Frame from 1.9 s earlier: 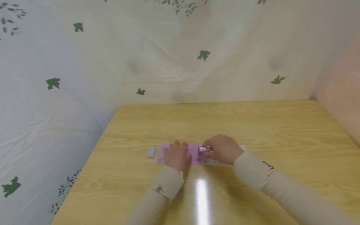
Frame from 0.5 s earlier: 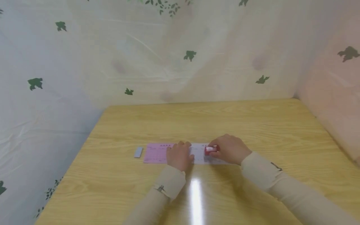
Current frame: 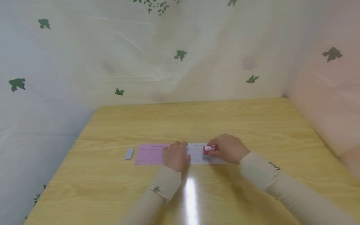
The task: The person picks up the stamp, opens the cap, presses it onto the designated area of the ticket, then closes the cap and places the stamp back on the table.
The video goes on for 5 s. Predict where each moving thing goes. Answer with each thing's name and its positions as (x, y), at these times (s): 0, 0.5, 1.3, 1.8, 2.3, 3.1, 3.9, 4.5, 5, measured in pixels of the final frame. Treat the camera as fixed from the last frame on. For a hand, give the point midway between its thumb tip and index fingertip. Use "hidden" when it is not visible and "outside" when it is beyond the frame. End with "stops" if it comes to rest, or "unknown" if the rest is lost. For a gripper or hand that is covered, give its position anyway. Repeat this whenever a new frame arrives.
red and grey stamp: (209, 151) (214, 151) (219, 153) (220, 154) (219, 154) stops
left hand: (189, 150) (194, 151) (200, 152) (200, 153) (200, 154) (200, 154) (200, 153) (200, 154) (198, 152)
right hand: (208, 151) (213, 152) (218, 153) stops

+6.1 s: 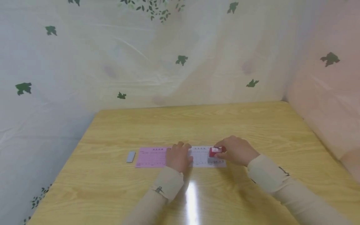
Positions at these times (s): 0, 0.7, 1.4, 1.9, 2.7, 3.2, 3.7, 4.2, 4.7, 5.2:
red and grey stamp: (215, 154) (211, 156) (201, 155) (195, 155) (190, 156) (189, 157) stops
left hand: (192, 153) (186, 153) (178, 153) (171, 152) (158, 151) (150, 152) (142, 152) (136, 153) (132, 154) (132, 155)
right hand: (215, 154) (211, 155) (202, 155) (196, 154) (191, 155) (190, 156) stops

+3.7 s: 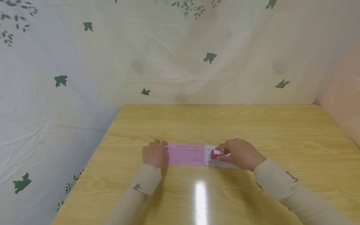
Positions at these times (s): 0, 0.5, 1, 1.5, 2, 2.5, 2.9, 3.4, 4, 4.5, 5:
grey stamp cap: (156, 152) (156, 152) (156, 152) (156, 152) (157, 150) (158, 150) (161, 150) (166, 148) (173, 148) (178, 147) (183, 147)
left hand: (168, 148) (162, 149) (158, 150) (157, 151) (158, 150) (157, 150) (162, 150) (167, 148) (174, 147) (179, 147) (185, 148)
right hand: (218, 156) (217, 157) (217, 157) (217, 157) (218, 157) (219, 156) (220, 155) (219, 155) (220, 153) stops

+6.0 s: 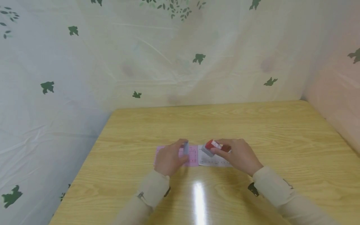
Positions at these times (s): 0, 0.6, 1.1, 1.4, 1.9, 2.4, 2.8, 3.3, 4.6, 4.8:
grey stamp cap: (186, 149) (191, 149) (194, 148) (197, 149) (198, 148) (200, 148) (201, 148) stops
left hand: (188, 150) (194, 149) (196, 150) (199, 149) (201, 149) stops

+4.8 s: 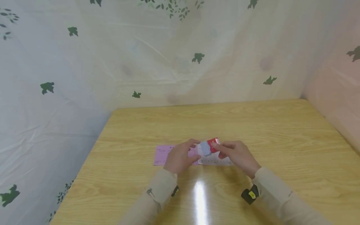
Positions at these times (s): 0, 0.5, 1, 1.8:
red and grey stamp: (211, 146) (211, 146) (214, 145) (221, 144)
grey stamp cap: (203, 149) (203, 149) (208, 148) (214, 147)
left hand: (201, 150) (196, 150) (193, 150) (185, 149)
right hand: (214, 146) (213, 145) (216, 144) (222, 143)

